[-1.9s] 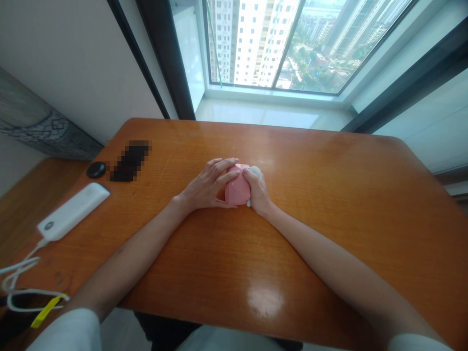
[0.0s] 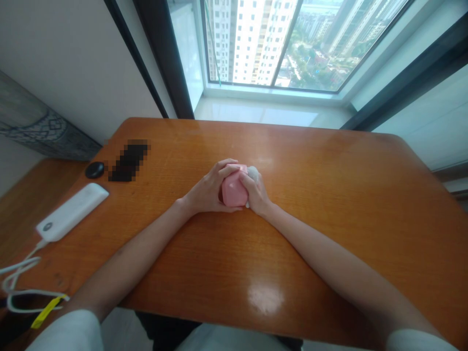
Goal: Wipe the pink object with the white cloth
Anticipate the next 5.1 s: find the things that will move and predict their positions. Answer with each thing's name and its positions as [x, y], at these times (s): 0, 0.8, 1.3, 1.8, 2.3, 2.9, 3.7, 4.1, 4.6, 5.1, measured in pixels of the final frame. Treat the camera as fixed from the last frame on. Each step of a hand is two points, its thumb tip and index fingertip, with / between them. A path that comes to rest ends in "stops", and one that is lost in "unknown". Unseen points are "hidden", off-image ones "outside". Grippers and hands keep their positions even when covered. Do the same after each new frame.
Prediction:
left hand: [240, 213]/[240, 168] [236, 217]/[238, 166] [239, 209]/[239, 166] [239, 207]/[235, 161] [240, 210]/[239, 168] [237, 212]/[241, 170] [238, 216]/[240, 166] [241, 207]/[237, 162] [239, 211]/[239, 163] [239, 215]/[236, 157]
right hand: [237, 171]/[238, 184] [240, 165]/[239, 182] [241, 163]/[241, 182] [240, 166]/[241, 184] [243, 163]/[239, 181] [245, 158]/[242, 183] [244, 159]/[242, 183] stops

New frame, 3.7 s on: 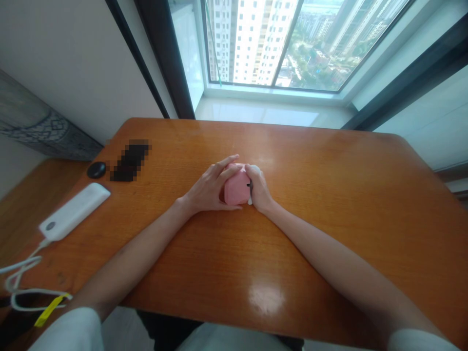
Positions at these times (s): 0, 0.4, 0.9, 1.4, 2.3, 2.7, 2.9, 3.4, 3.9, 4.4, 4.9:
left hand: [239, 215]/[241, 166] [242, 206]/[238, 161] [240, 210]/[240, 163] [239, 214]/[237, 157] [238, 215]/[240, 166] [240, 201]/[237, 165] [239, 215]/[237, 160] [244, 205]/[239, 164] [239, 215]/[240, 164] [243, 202]/[237, 164] [242, 211]/[241, 165]

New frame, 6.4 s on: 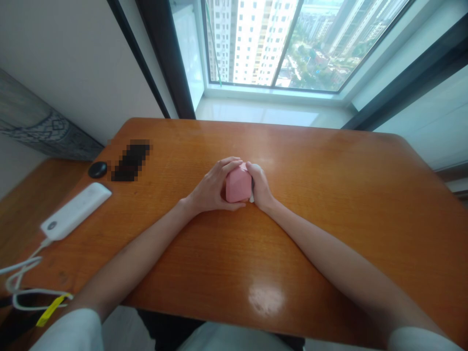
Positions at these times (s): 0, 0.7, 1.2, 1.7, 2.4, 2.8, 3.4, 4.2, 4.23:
white cloth: [256, 170] [253, 191] [254, 174] stops
left hand: [243, 210]/[242, 164] [241, 217]/[237, 156] [245, 203]/[239, 163] [245, 208]/[243, 167] [246, 211]/[242, 164] [244, 213]/[242, 163] [242, 213]/[236, 156] [244, 205]/[237, 158] [244, 209]/[239, 160]

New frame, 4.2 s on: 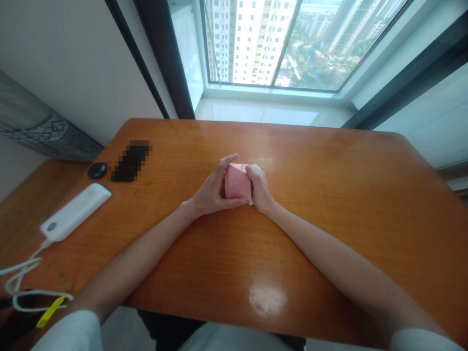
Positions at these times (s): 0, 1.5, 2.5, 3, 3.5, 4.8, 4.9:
white cloth: [256, 172] [253, 194] [255, 171] stops

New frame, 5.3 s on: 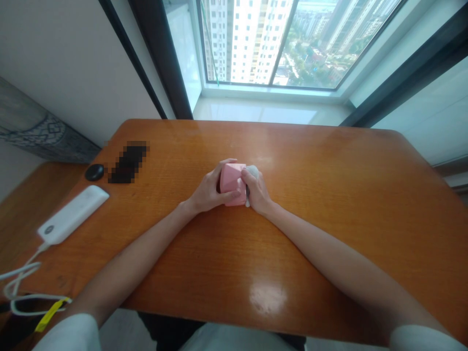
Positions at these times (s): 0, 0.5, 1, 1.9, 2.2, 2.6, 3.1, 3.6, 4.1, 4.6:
left hand: [241, 199]/[236, 162] [243, 209]/[241, 166] [242, 214]/[237, 161] [245, 208]/[238, 162] [242, 208]/[234, 155] [243, 208]/[241, 167] [239, 194]/[235, 162] stops

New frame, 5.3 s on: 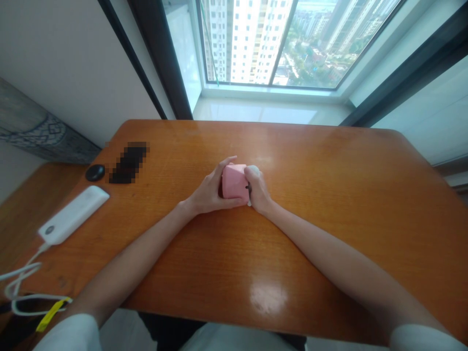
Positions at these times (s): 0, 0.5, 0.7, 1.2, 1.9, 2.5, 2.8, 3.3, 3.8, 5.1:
white cloth: [253, 173] [255, 169] [254, 172] [251, 194] [252, 195] [251, 195] [255, 170] [252, 194] [254, 171] [254, 170]
right hand: [244, 164]/[242, 182] [249, 158]/[247, 179] [245, 162]/[240, 182] [249, 157]/[246, 178] [251, 155]/[247, 177] [250, 155]/[244, 178] [248, 158]/[245, 179] [250, 154]/[248, 176] [245, 159]/[242, 180] [243, 160]/[240, 180]

